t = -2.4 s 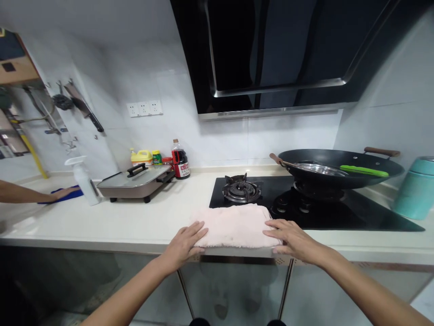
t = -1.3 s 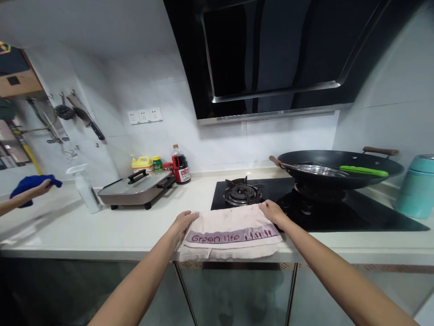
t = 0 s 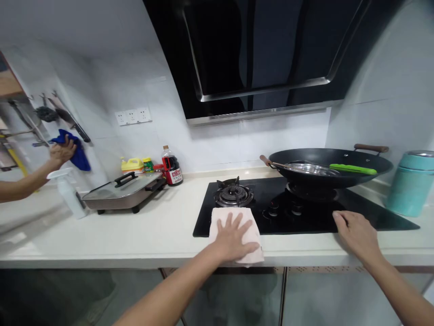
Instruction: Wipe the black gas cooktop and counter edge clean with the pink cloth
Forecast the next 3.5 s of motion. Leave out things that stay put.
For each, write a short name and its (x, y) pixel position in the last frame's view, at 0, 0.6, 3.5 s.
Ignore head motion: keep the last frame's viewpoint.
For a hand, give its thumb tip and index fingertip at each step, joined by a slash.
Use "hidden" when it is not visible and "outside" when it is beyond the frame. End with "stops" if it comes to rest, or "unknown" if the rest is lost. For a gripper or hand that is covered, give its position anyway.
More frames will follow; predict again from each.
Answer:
pink cloth: (235, 235) (253, 237) (172, 253)
left hand: (260, 246)/(251, 221) (274, 238)/(268, 219) (175, 258)/(179, 244)
right hand: (335, 214)/(333, 216) (333, 221)/(334, 228) unknown

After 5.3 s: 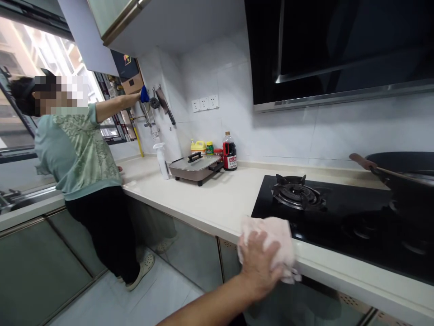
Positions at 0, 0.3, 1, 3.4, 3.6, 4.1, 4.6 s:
pink cloth: (269, 247) (287, 255) (233, 229) outside outside (398, 223) (342, 208)
left hand: (281, 270)/(276, 245) (306, 295)/(296, 252) (225, 201)/(226, 201) (242, 213)/(240, 215) stops

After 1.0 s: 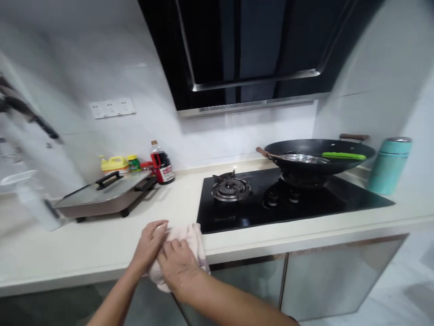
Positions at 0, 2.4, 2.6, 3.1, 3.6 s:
pink cloth: (180, 256) (334, 218) (327, 205) (288, 190) (262, 192)
left hand: (164, 226)/(166, 226) (187, 232)/(186, 235) stops
right hand: (170, 269)/(170, 251) (324, 211)/(318, 209) (317, 196)/(318, 196) (279, 185)/(284, 186) (251, 198)/(250, 194)

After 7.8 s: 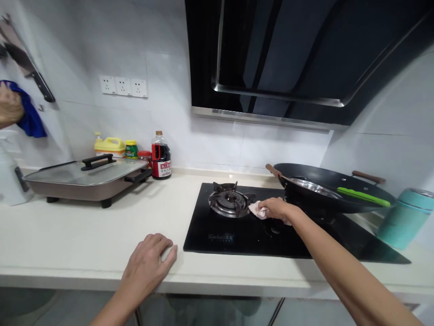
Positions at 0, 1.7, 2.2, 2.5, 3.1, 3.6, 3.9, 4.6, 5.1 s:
pink cloth: (264, 211) (343, 253) (323, 260) (213, 269) (364, 250) (368, 240) (324, 255) (215, 249) (248, 246)
right hand: (269, 213)/(258, 212) (356, 265)/(350, 254) (320, 269)/(320, 258) (190, 287)/(201, 265) (365, 251)/(364, 245) (354, 235)/(350, 225) (314, 255)/(307, 240) (215, 242)/(211, 229) (317, 239)/(310, 235)

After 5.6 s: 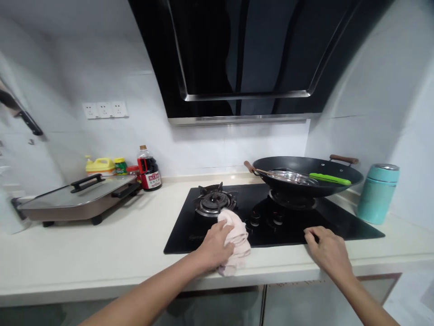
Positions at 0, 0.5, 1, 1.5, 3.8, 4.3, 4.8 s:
pink cloth: (232, 241) (245, 211) (247, 209) (229, 258) (244, 273) (63, 298) (159, 283)
left hand: (232, 250)/(236, 231) (247, 210)/(250, 201) (248, 210)/(251, 208) (227, 271)/(234, 252) (250, 305)/(257, 287) (64, 317)/(69, 279) (160, 307)/(159, 271)

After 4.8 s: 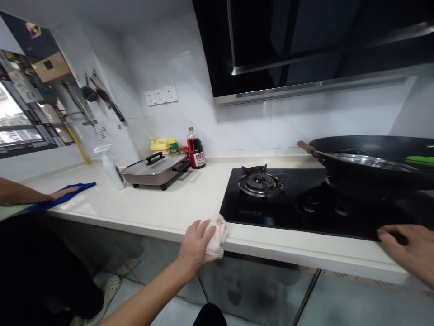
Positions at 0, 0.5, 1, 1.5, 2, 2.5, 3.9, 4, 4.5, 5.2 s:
pink cloth: (214, 238) (307, 249) (297, 245) (348, 248) outside (348, 256) (318, 200) (318, 201) (322, 210) (290, 184)
left hand: (216, 255)/(214, 229) (331, 284)/(317, 233) (227, 214)/(230, 207) (222, 210)/(218, 206) (226, 212)/(222, 209) (227, 213)/(223, 210) (225, 213)/(223, 214) stops
right hand: (380, 234)/(382, 233) (378, 237)/(373, 231) (267, 245)/(273, 227) (332, 256)/(338, 237) outside (356, 257)/(343, 245) (325, 189)/(314, 189) (319, 194)/(318, 200) (322, 221)/(332, 219) (287, 187)/(297, 180)

